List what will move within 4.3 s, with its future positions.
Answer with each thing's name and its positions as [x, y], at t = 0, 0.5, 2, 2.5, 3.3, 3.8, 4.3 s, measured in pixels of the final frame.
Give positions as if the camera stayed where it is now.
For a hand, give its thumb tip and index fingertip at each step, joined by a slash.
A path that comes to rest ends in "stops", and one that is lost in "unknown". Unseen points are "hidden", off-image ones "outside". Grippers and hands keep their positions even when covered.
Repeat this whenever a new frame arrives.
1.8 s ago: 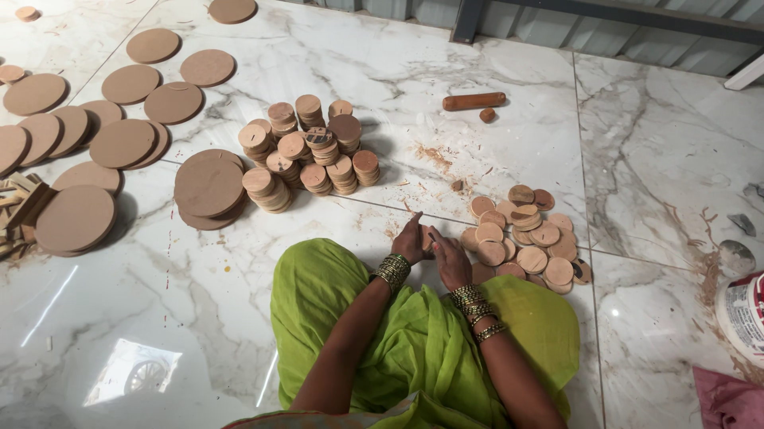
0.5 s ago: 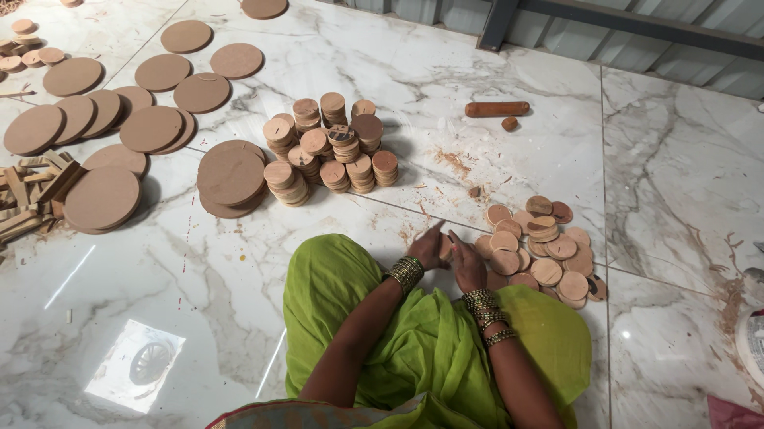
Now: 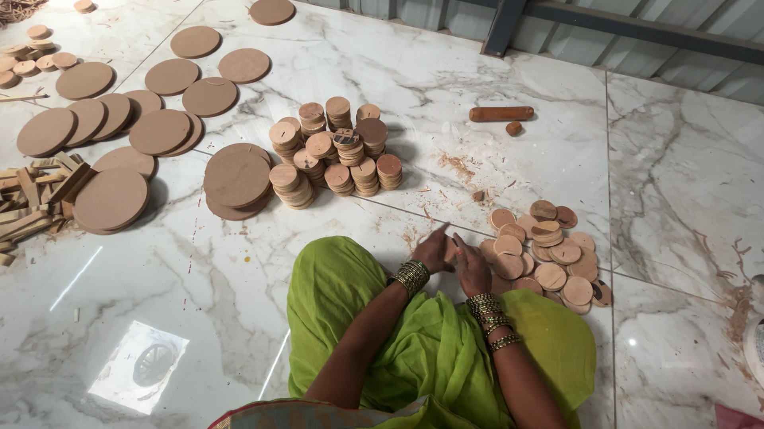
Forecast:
small piece of dark sandpaper: hidden hidden [510, 255] [520, 263] [510, 262] [505, 256] [470, 240]
bunch of small wooden discs: [450, 250] [445, 248] [499, 240] [506, 248] hidden hidden hidden
bunch of small wooden discs: [284, 178] [284, 178] [284, 178] [284, 178] [283, 178] [296, 159] [443, 249]
left hand: [460, 274]/[451, 215] [460, 270]/[447, 211] [466, 246]/[454, 230] [452, 232]/[434, 216] [310, 193]/[274, 161] [319, 157]/[285, 140] [453, 264]/[447, 237]
right hand: [454, 242]/[450, 226] [451, 243]/[448, 227] [503, 227]/[494, 235] [550, 241]/[519, 237] [522, 239]/[502, 241] [511, 227]/[489, 231] [468, 242]/[463, 226]

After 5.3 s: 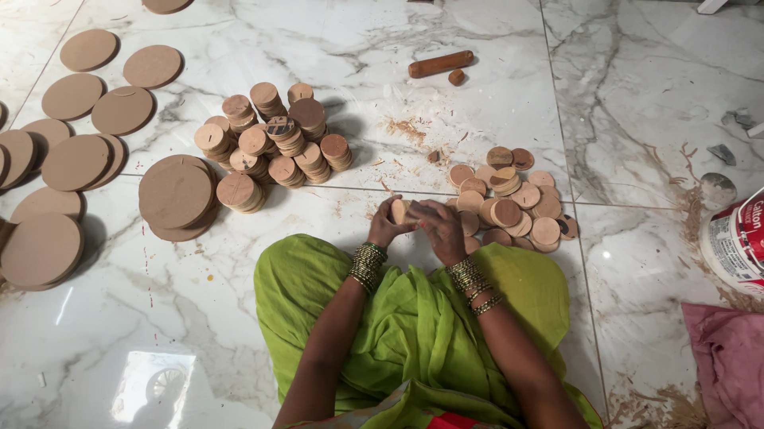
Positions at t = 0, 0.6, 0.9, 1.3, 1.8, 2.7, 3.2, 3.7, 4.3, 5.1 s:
small piece of dark sandpaper: [419, 210] [423, 208] [418, 208] [422, 210] [415, 212] [414, 209] [406, 210] [388, 213] [392, 225] [396, 239]
bunch of small wooden discs: [402, 212] [413, 218] [408, 214] [405, 211] [394, 208] [399, 211] [390, 208] [367, 208] [422, 208] [467, 179]
left hand: [425, 225]/[405, 188] [429, 235]/[412, 189] [427, 229]/[409, 185] [425, 222]/[411, 187] [412, 204]/[399, 182] [418, 209]/[408, 192] [382, 189]/[398, 191] [347, 188]/[376, 190] [417, 185]/[409, 183] [426, 157]/[405, 147]
right hand: [420, 219]/[412, 205] [423, 208]/[414, 197] [420, 211]/[411, 198] [422, 208]/[415, 195] [411, 223]/[407, 202] [411, 221]/[409, 196] [404, 230]/[391, 207] [409, 231]/[380, 211] [399, 239]/[399, 234] [404, 238]/[384, 233]

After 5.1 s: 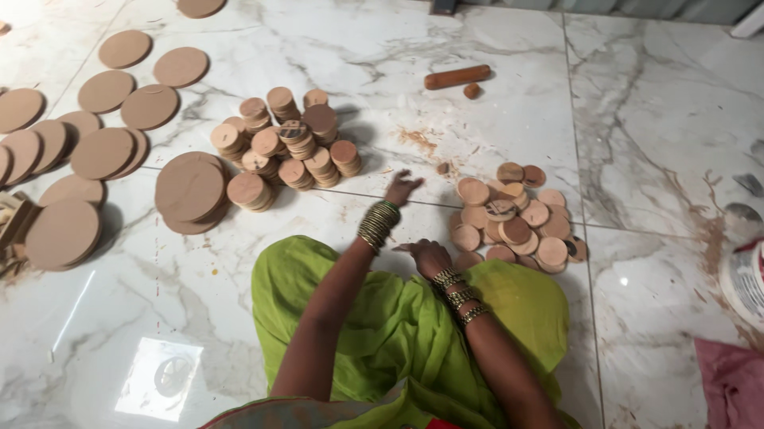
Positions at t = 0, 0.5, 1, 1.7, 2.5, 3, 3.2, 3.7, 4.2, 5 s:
small piece of dark sandpaper: [402, 248] [409, 253] [414, 253] [415, 253] [415, 244] [435, 209] [418, 220] [427, 212] [432, 220] [447, 223]
bunch of small wooden discs: [246, 189] [250, 186] [254, 190] [253, 188] [254, 169] [384, 215] [394, 215] [403, 216] [416, 229] [425, 235]
left hand: [437, 169]/[417, 157] [281, 187]/[245, 172] [284, 197]/[255, 180] [285, 196]/[248, 172] [290, 154]/[247, 145] [363, 188]/[386, 184] [400, 202]/[395, 189] [426, 232]/[409, 192] [436, 252]/[417, 198] [421, 250]/[392, 193]
right hand: [410, 248]/[391, 241] [419, 256]/[402, 248] [426, 259]/[409, 251] [425, 257]/[406, 249] [423, 249]/[405, 239] [439, 219]/[435, 198] [423, 231]/[418, 211] [430, 219]/[426, 202] [416, 218]/[418, 205] [426, 211]/[437, 206]

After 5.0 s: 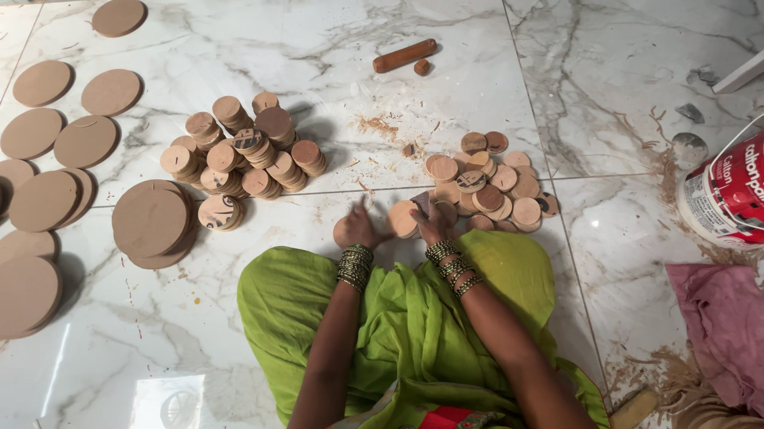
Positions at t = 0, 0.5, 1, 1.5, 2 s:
small piece of dark sandpaper: [423, 204] [418, 198] [398, 201] [405, 200] [405, 201]
bunch of small wooden discs: [403, 219] [390, 211] [389, 208] [401, 218] [401, 217]
left hand: [402, 235]/[363, 184] [419, 221]/[385, 186] [410, 212]/[391, 190] [421, 233]/[396, 193] [421, 234]/[394, 190]
right hand: [400, 196]/[410, 189] [415, 192]/[409, 177] [408, 210]/[391, 188] [411, 211]/[395, 185] [413, 218]/[396, 186]

